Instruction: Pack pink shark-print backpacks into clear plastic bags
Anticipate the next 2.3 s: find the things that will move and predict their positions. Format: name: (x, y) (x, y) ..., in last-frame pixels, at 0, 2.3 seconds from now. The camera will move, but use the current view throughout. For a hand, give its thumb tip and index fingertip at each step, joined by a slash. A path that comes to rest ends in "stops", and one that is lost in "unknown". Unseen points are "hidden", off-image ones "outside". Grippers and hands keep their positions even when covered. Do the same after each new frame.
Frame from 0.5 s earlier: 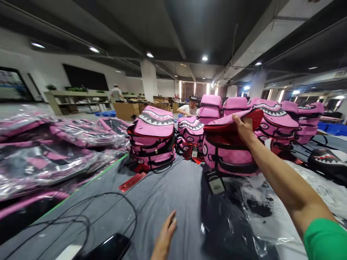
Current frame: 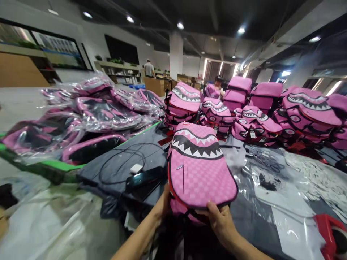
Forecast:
pink shark-print backpack: (200, 170) (221, 185)
right hand: (209, 201)/(200, 202) (260, 241)/(255, 236)

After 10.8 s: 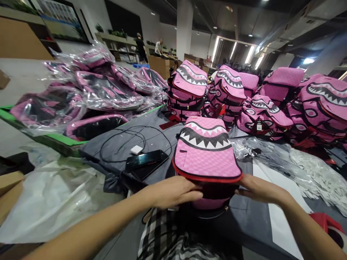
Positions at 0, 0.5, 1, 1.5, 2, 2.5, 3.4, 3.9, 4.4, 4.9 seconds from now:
pink shark-print backpack: (206, 159) (208, 161) (209, 153) (206, 162) (209, 164) (212, 163) (218, 162) (207, 162) (213, 162) (214, 163)
left hand: (199, 197)/(203, 195) (183, 152)/(184, 148) (180, 153)/(181, 155) (219, 203)/(215, 202) (231, 216)/(228, 216) unknown
right hand: (235, 190)/(227, 187) (184, 151)/(181, 151) (182, 153)/(176, 155) (181, 146)/(178, 145) (229, 208)/(224, 205) (261, 186)/(257, 189) (241, 172)/(239, 166) (233, 203)/(228, 201) (211, 221)/(207, 231) (231, 212)/(230, 202)

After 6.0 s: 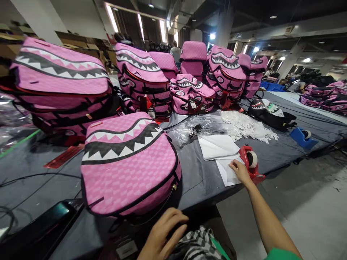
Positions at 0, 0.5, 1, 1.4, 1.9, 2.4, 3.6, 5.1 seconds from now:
pink shark-print backpack: (130, 166) (130, 166) (130, 166) (130, 166) (130, 166) (130, 166) (132, 165) (116, 161)
white wrapping paper sheet: (229, 171) (197, 188) (155, 233) (144, 240) (130, 232) (161, 225) (160, 213) (84, 191)
left hand: (182, 227)/(187, 220) (189, 204)/(193, 208) (142, 241)/(153, 228) (131, 241)/(137, 234) (112, 232)/(106, 229) (149, 219)/(152, 215) (147, 222)/(150, 217) (15, 191)/(53, 195)
right hand: (229, 164)/(231, 168) (188, 202)/(188, 193) (162, 247)/(163, 218) (169, 215)/(169, 221) (171, 206)/(154, 208) (178, 203)/(182, 200) (175, 197)/(178, 197) (150, 172)/(135, 173)

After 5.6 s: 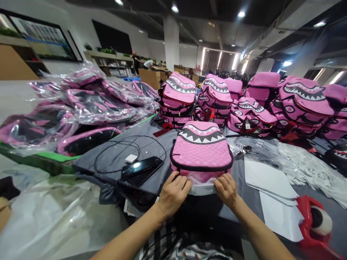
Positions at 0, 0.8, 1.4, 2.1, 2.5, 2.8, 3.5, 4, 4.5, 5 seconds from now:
pink shark-print backpack: (201, 152) (201, 159) (201, 157) (202, 159) (201, 159) (201, 157) (199, 157) (201, 157) (203, 156) (205, 156)
white wrapping paper sheet: (202, 188) (202, 203) (202, 199) (203, 203) (212, 201) (213, 200) (211, 198) (198, 201) (212, 199) (221, 195)
left hand: (186, 181)/(188, 186) (191, 198)/(192, 199) (195, 198)/(195, 193) (193, 209)/(196, 210) (210, 205)/(204, 211) (209, 207)/(204, 211) (206, 206)/(202, 206) (179, 197)/(190, 195) (215, 192)/(214, 203) (220, 202)/(214, 208)
right hand: (216, 185)/(210, 187) (215, 193)/(214, 197) (211, 193)/(212, 193) (221, 204)/(214, 202) (217, 198)/(220, 201) (223, 193)/(221, 197) (224, 189)/(225, 190) (207, 204)/(211, 201) (213, 197)/(214, 195) (240, 211)/(243, 195)

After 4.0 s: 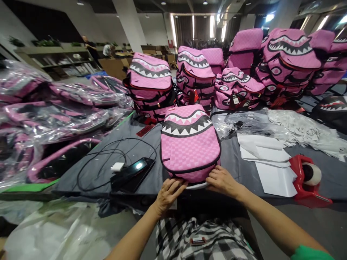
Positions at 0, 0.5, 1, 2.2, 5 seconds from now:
pink shark-print backpack: (190, 144) (192, 143) (192, 143) hidden (206, 146)
white wrapping paper sheet: (196, 186) (210, 182) (217, 176) hidden (181, 189)
left hand: (176, 188)/(186, 184) (211, 175)/(211, 184) (216, 184)/(212, 189) unknown
right hand: (205, 187)/(209, 183) (211, 179)/(211, 177) (237, 186)/(238, 171) (274, 191)/(266, 198) (181, 153)/(179, 151)

